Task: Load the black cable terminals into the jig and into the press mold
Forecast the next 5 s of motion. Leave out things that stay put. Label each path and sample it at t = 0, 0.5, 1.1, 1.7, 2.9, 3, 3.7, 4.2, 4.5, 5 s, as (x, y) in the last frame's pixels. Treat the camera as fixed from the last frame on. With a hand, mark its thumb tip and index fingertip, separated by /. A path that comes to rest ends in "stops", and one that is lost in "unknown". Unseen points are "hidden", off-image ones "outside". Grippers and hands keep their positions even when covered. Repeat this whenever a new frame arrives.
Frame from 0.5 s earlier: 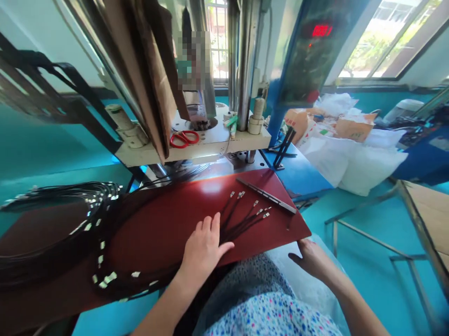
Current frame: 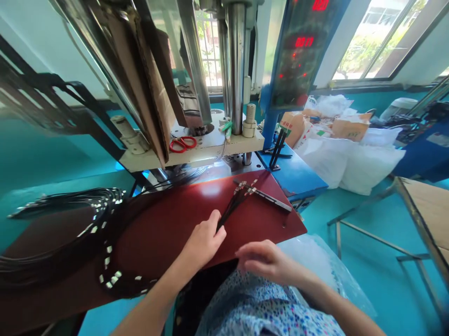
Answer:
black cable bundle with metal terminals: (193, 261) (209, 276) (207, 260) (209, 276) (201, 280) (201, 279) (207, 278) stops
slotted metal jig bar: (267, 197) (267, 197) (267, 197) (267, 197) (263, 194) (264, 195) (228, 205) (222, 206) (227, 205) (221, 208)
left hand: (221, 228)/(222, 227) (211, 249)/(209, 254) (209, 229)/(209, 234) (218, 238)/(227, 230) (217, 220)/(216, 226) (218, 221)/(217, 225) (234, 224)/(231, 228) (233, 225)/(229, 228) (226, 220)/(225, 226) (230, 224)/(229, 229)
right hand: (245, 267)/(234, 258) (221, 215)/(217, 212) (216, 217)/(215, 212) (206, 226)/(199, 228) (271, 199)/(265, 192) (280, 203)/(274, 200) (236, 211)/(231, 205) (233, 217)/(228, 207) (236, 214)/(232, 206) (232, 219)/(227, 209)

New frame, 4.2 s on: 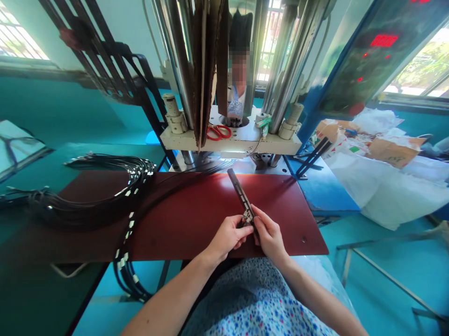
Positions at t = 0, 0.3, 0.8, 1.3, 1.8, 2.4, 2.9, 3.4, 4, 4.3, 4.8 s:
black cable bundle with metal terminals: (216, 271) (216, 269) (215, 269) (212, 268) (214, 268) (212, 270) (211, 269) (209, 269) stops
slotted metal jig bar: (244, 203) (249, 204) (243, 206) (244, 205) (243, 205) (238, 205) (240, 207) (236, 208) (236, 211) (232, 211) (236, 212)
left hand: (254, 226)/(248, 228) (248, 219)/(244, 225) (250, 224)/(248, 228) (238, 214)/(232, 213) (241, 219)/(239, 223) (244, 216)/(242, 223) (242, 214)/(239, 221) (234, 208)/(232, 217) (234, 211)/(231, 217) (232, 210)/(228, 217) (223, 202)/(223, 211)
right hand: (254, 217)/(250, 206) (259, 216)/(254, 206) (253, 220)/(248, 208) (255, 218)/(250, 208) (255, 219)/(250, 210) (251, 222)/(246, 210) (253, 220)/(248, 210) (250, 222)/(245, 212) (252, 223)/(246, 213) (248, 226)/(242, 215) (251, 223)/(246, 214)

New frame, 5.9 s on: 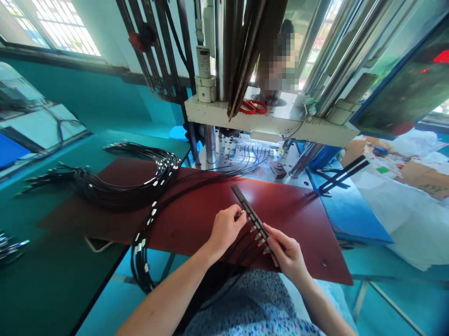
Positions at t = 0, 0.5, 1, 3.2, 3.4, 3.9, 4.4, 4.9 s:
black cable bundle with metal terminals: (222, 273) (219, 273) (221, 271) (236, 214) stops
black cable bundle with white labels: (161, 201) (161, 201) (161, 201) (191, 188) (192, 189) (198, 194) (194, 218) (191, 225)
slotted metal jig bar: (255, 145) (255, 145) (255, 145) hidden hidden hidden (259, 166) (263, 182)
left hand: (245, 213)/(244, 220) (235, 204)/(230, 206) (242, 209)/(240, 216) (241, 178)/(240, 168) (240, 177)/(240, 166) (253, 180)/(252, 178) (271, 198)/(272, 202) (272, 217)/(274, 222)

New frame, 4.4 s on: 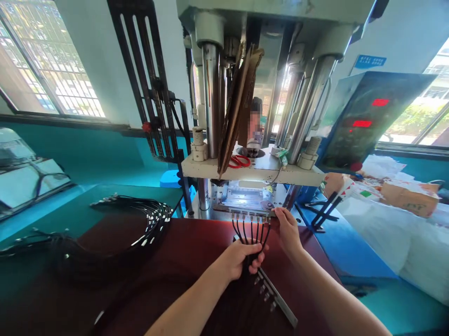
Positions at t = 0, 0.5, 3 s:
black cable bundle with metal terminals: (246, 310) (246, 310) outside
slotted metal jig bar: (270, 287) (270, 287) (268, 263)
black cable bundle with white labels: (186, 283) (184, 298) hidden
slotted metal jig bar: (249, 212) (254, 228) (286, 247)
left hand: (264, 245)/(266, 249) (269, 268)/(272, 273) outside
right hand: (275, 208)/(274, 211) (284, 224)/(282, 227) (303, 283)/(292, 278)

